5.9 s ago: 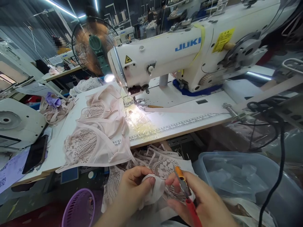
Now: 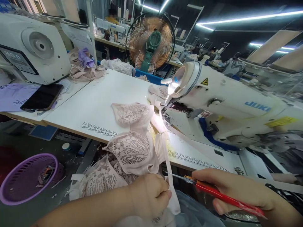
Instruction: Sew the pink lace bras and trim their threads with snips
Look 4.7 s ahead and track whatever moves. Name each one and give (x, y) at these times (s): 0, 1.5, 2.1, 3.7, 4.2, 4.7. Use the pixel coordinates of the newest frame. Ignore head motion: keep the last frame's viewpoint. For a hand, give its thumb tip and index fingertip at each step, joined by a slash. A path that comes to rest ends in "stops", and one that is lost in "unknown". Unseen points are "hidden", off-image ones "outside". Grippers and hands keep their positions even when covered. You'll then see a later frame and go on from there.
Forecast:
red and orange handled scissors: (199, 184) (197, 212) (185, 220) (208, 216) (204, 226) outside
pink lace bra: (156, 218) (153, 208) outside (170, 222) (166, 220) (169, 221)
left hand: (170, 196)/(159, 200) (153, 180)/(147, 164) (175, 209)/(171, 216) (189, 208)/(170, 207) (182, 201)/(170, 204) (185, 204)/(171, 205)
right hand: (212, 210)/(209, 196) (179, 200)/(177, 201) (179, 216)/(182, 221) outside unknown

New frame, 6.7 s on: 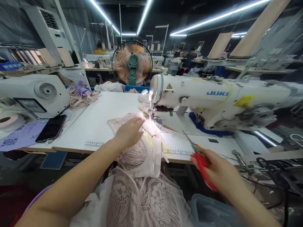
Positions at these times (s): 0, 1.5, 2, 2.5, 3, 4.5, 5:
red and orange handled scissors: (199, 156) hidden hidden (178, 193) (163, 179) (199, 212) (214, 203)
pink lace bra: (135, 145) (127, 224) outside (143, 219) (134, 220) (160, 211) (170, 211)
left hand: (139, 133)/(143, 124) outside/(69, 223) (154, 204)/(159, 214) (147, 187)/(139, 203) (144, 190)/(131, 200) (174, 188)/(158, 189) (180, 190)/(165, 187)

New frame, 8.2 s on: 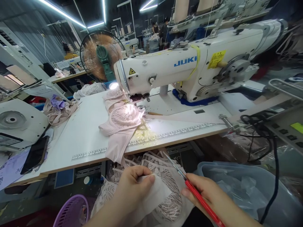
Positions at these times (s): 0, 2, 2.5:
red and orange handled scissors: (187, 182) hidden (124, 126)
pink lace bra: (151, 199) (86, 208) (86, 208)
pink lace bra: (122, 120) (114, 117) (14, 162)
left hand: (154, 177)/(153, 182) (113, 121)/(113, 123) outside

